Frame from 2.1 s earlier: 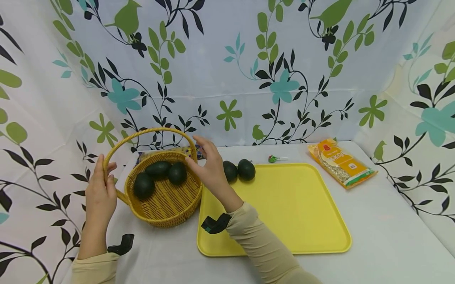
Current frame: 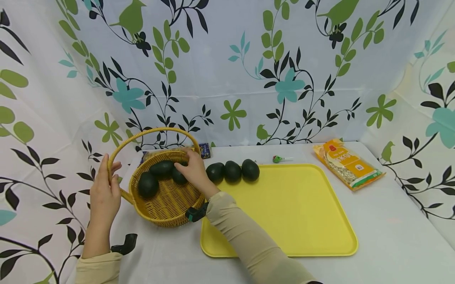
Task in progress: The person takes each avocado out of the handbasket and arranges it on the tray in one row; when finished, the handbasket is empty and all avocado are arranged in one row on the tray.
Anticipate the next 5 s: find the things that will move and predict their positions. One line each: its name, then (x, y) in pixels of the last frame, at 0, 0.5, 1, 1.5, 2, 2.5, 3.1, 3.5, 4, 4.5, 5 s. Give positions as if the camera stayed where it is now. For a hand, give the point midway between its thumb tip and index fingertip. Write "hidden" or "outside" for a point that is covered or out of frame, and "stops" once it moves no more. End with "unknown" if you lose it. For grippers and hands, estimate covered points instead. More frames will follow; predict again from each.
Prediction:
dark green avocado: (181, 174) (181, 174) (179, 173) (179, 172) (178, 172) (177, 174) (177, 175) (176, 171) (175, 165) (179, 161) (195, 158)
right hand: (174, 156) (176, 163) (176, 167) (176, 170) (173, 173) (173, 175) (172, 175) (171, 170) (170, 163) (173, 160) (188, 156)

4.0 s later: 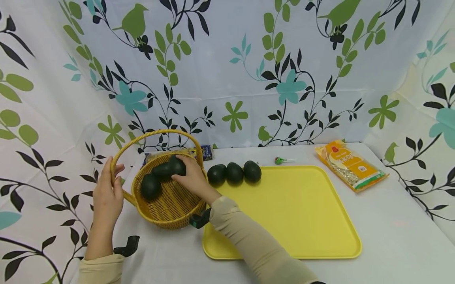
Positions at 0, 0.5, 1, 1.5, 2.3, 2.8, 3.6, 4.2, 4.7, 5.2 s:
dark green avocado: (177, 166) (181, 163) (196, 159) (222, 153) (255, 152) (271, 154) (271, 167) stops
right hand: (171, 165) (175, 161) (189, 158) (215, 152) (249, 149) (264, 151) (265, 165) (264, 166) unknown

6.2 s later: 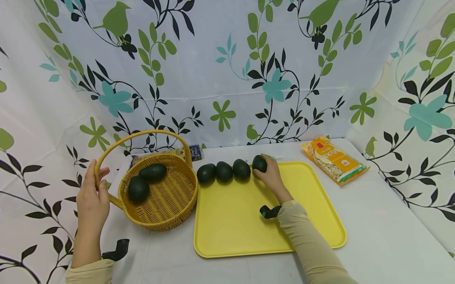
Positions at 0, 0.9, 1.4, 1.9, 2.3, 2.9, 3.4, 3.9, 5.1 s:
right hand: (254, 161) (240, 148) (214, 144) (189, 144) (174, 147) (159, 150) (155, 156) (154, 158) (149, 170)

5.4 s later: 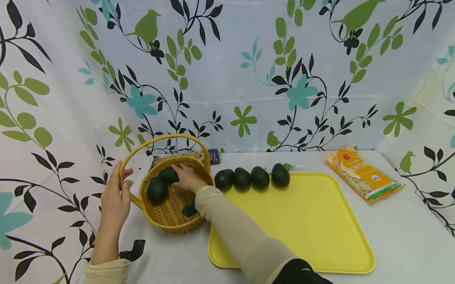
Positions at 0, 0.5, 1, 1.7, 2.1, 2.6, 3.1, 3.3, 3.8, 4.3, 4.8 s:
elongated dark green avocado: (168, 175) (170, 175) (171, 176) (170, 178) (171, 178) (170, 173) (172, 167) (176, 167) (198, 168) (241, 157) (284, 145)
right hand: (169, 174) (170, 174) (170, 176) (167, 178) (167, 178) (166, 172) (167, 165) (171, 166) (193, 167) (236, 156) (277, 144)

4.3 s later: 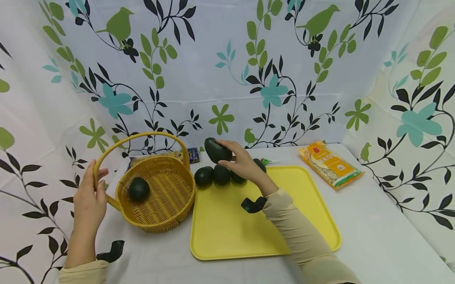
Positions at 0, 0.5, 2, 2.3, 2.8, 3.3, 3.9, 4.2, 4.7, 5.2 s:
elongated dark green avocado: (218, 151) (258, 139) (280, 156) (279, 163) (272, 168) stops
right hand: (213, 151) (252, 139) (274, 154) (273, 161) (268, 166) (267, 165) (267, 164) (267, 164) (269, 163) (268, 156)

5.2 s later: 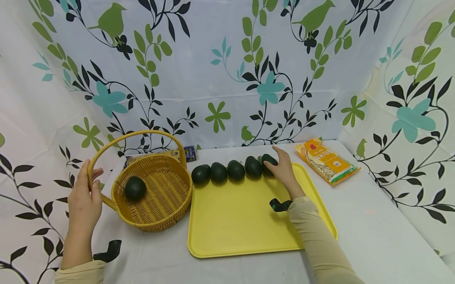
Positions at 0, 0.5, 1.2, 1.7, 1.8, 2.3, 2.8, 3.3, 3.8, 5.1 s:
right hand: (265, 153) (251, 138) (206, 134) (161, 141) (158, 141) (138, 152) (126, 158) (122, 169) (121, 186) (121, 186)

